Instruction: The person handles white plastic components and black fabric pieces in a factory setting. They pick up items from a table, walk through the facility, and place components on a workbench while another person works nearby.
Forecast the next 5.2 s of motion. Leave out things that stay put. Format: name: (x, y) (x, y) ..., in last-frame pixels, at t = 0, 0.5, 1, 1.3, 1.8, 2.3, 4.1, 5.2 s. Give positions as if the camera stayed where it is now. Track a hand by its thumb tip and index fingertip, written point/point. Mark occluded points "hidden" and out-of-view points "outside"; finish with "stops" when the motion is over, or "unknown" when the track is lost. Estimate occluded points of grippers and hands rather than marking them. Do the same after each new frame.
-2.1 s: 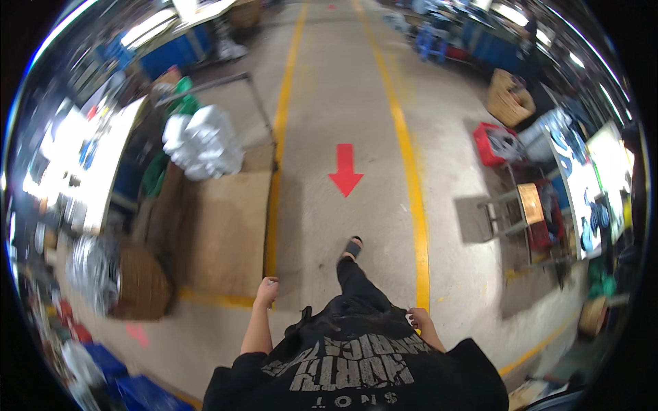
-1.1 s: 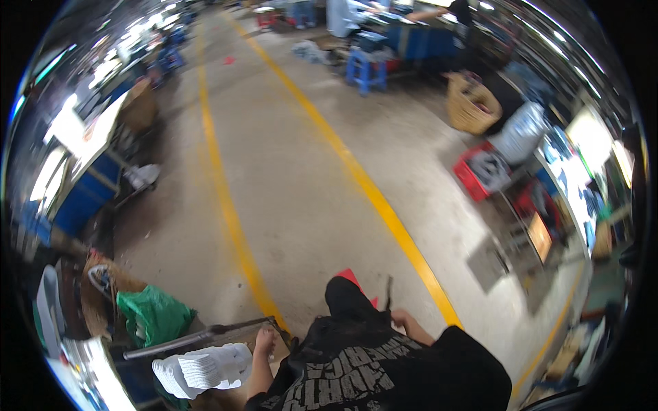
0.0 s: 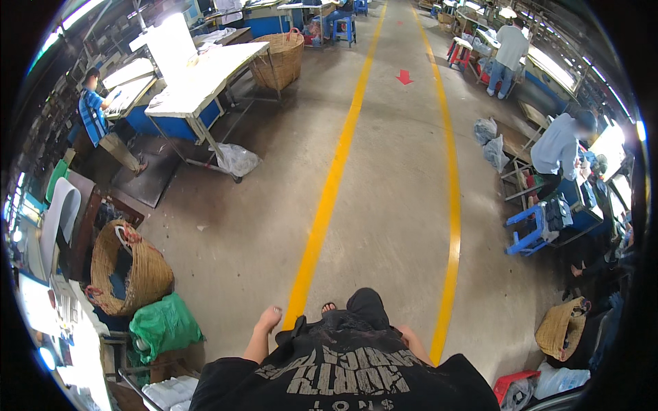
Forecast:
pink pen: (422, 279) (414, 198) (402, 138) (399, 135) (404, 86) (403, 69) hidden hidden
left hand: (280, 315)/(282, 312) (299, 221)/(300, 223) (305, 159)/(308, 161) (316, 93)/(319, 94) (339, 79)/(341, 81) (356, 59)/(353, 62) (408, 33)/(407, 35) (429, 25)/(429, 26)
right hand: (389, 323)/(390, 333) (396, 246)/(400, 256) (401, 139)/(399, 146) (398, 133)/(395, 139) (403, 84)/(402, 91) (402, 66)/(400, 72) (436, 42)/(437, 45) (450, 39)/(450, 41)

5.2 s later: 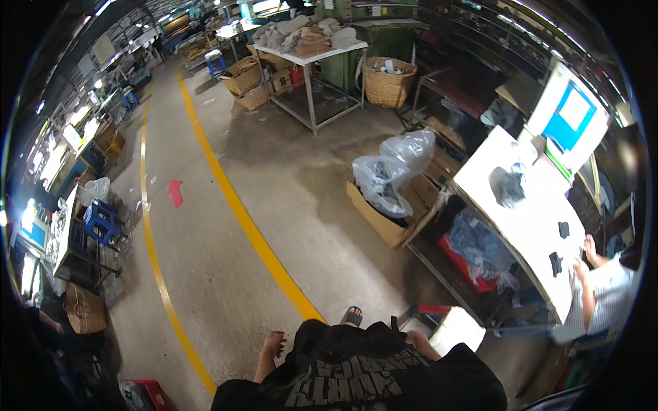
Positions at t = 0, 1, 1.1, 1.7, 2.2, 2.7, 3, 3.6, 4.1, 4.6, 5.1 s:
pink pen: hidden hidden hidden (265, 106) (230, 96) (205, 90) (199, 101) (164, 114) (143, 123) (125, 133) (110, 142)
small stack of white cut pieces: hidden hidden hidden hidden hidden hidden hidden (150, 141) (128, 150) (111, 158) (101, 158)
left hand: (280, 334)/(283, 335) (244, 185)/(245, 189) (246, 183)/(247, 188) (235, 164)/(237, 168) (202, 129)/(202, 133) (201, 134)/(204, 138) (175, 135)/(177, 139) (149, 140)/(149, 143) (131, 152)/(131, 155) (110, 158)/(110, 160) (105, 169)/(105, 170)
right hand: (397, 340)/(399, 343) (333, 164)/(340, 168) (328, 152)/(335, 159) (262, 103)/(272, 109) (244, 97)/(250, 101) (201, 89)/(205, 91) (195, 100)/(198, 102) (169, 109)/(170, 110) (141, 124)/(143, 125) (139, 127)/(141, 128) (108, 143)/(110, 143)

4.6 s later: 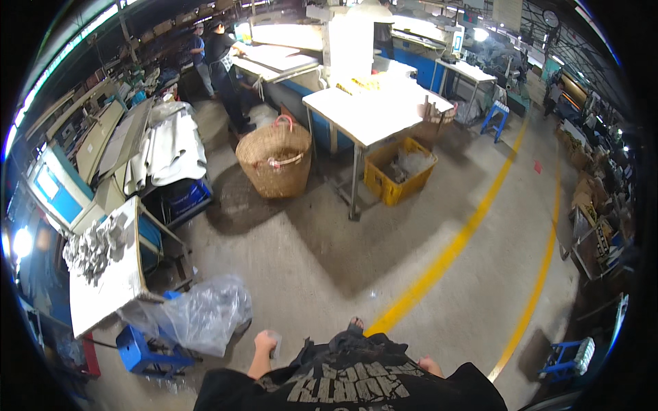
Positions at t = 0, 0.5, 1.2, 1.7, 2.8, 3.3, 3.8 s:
pink pen: (389, 326) (368, 238) (342, 155) (355, 132) (370, 133) (369, 132) (357, 118)
small stack of white cut pieces: (275, 344) (291, 260) (313, 163) (317, 134) (318, 27) (320, 41) (324, 114)
flat white cut piece: hidden hidden hidden (359, 144) (359, 134) (359, 133) (350, 116)
grey cardboard strip with handwritten notes: hidden hidden (321, 14) (321, 14) (324, 14) (327, 27) (338, 104)
left hand: (272, 341)/(274, 335) (261, 302)/(260, 303) (309, 157)/(309, 156) (323, 126)/(323, 128) (319, 17)/(320, 18) (321, 32)/(322, 32) (332, 108)/(332, 113)
right hand: (415, 358)/(412, 365) (364, 232)/(365, 243) (336, 153)/(337, 162) (349, 133)/(349, 136) (364, 133)/(364, 136) (363, 132)/(363, 134) (352, 117)/(354, 118)

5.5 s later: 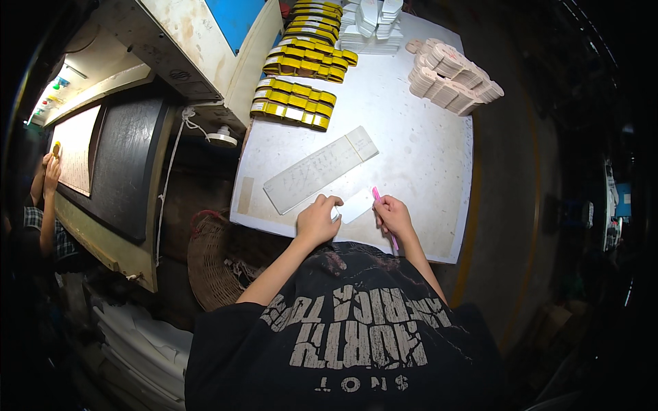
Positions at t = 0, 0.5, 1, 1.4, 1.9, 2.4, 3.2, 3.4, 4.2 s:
pink pen: (379, 203) (370, 196) (352, 198) (352, 198) (365, 189) (392, 149) (234, 7) outside hidden
small stack of white cut pieces: (335, 213) (336, 211) hidden hidden hidden (295, 191) (198, 193) (137, 173) (90, 98)
flat white cut piece: (356, 207) (352, 207) (341, 211) (341, 211) (348, 206) (354, 206) stops
grey cardboard strip with handwritten notes: (321, 170) (321, 170) (321, 170) (321, 170) (321, 170) (326, 169) (169, 100) (102, 109) (68, 57)
left hand: (340, 218)/(339, 206) (340, 217)/(341, 205) (342, 215)/(342, 190) (342, 218)/(343, 189) (328, 199)/(315, 168) (302, 201)/(290, 175) (163, 160)/(175, 147) (95, 151)/(103, 144) (50, 91)/(57, 85)
right hand: (375, 204)/(376, 212) (366, 202)/(366, 211) (351, 200)/(353, 213) (351, 202)/(353, 214) (363, 195)/(363, 206) (378, 154)/(387, 147) (221, 44)/(229, 38) (127, 29)/(143, 14) unknown

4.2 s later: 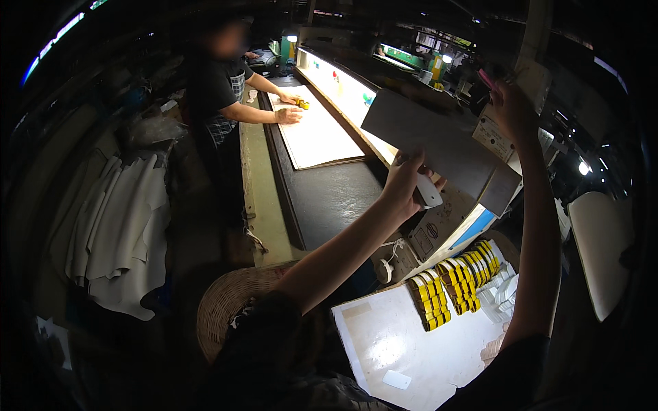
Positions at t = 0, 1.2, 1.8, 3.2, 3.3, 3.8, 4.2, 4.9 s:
pink pen: (488, 82) (502, 63) (408, 378) hidden hidden (387, 366) (387, 366) (395, 373)
small stack of white cut pieces: (427, 191) (460, 152) (340, 348) (367, 363) (368, 363) (365, 361) (364, 360) (370, 357)
flat white cut piece: (397, 379) (397, 379) (395, 380) (381, 375) (382, 376) (378, 371) (375, 372) (368, 362)
grey cardboard strip with handwritten notes: (440, 150) (474, 120) (491, 128) stops
left hand: (425, 148)/(423, 148) (465, 105)/(464, 102) (358, 345)/(364, 341) (387, 362)/(389, 362) (388, 360)/(391, 358) (385, 358)/(391, 356) (384, 358)/(387, 358) (382, 351)/(389, 344)
right hand: (489, 91)/(497, 86) (488, 86)/(498, 91) (393, 392)/(412, 377) (379, 375)/(377, 375) (382, 372)/(378, 373) (376, 370)/(372, 372) (370, 374)/(370, 372) (392, 368)/(379, 373)

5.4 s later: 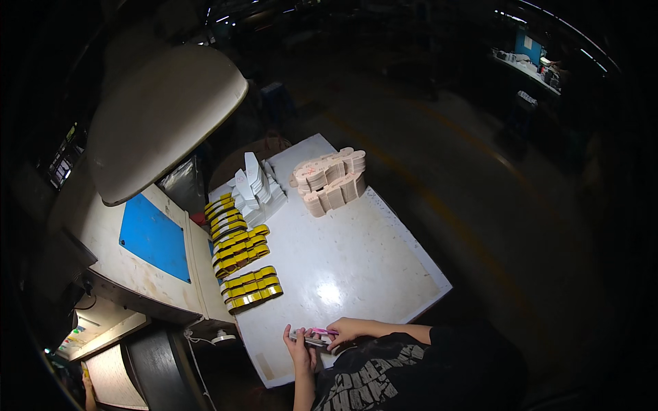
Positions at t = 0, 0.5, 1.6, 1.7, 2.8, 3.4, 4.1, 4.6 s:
small stack of white cut pieces: (308, 338) (318, 334) hidden hidden (325, 330) outside outside outside
left hand: (300, 331)/(292, 327) (311, 326)/(306, 324) outside outside (495, 389)/(475, 400) unknown
right hand: (329, 350)/(336, 340) (333, 347)/(336, 338) (342, 333)/(346, 328) (342, 331)/(346, 326) (339, 331)/(338, 329) outside outside outside

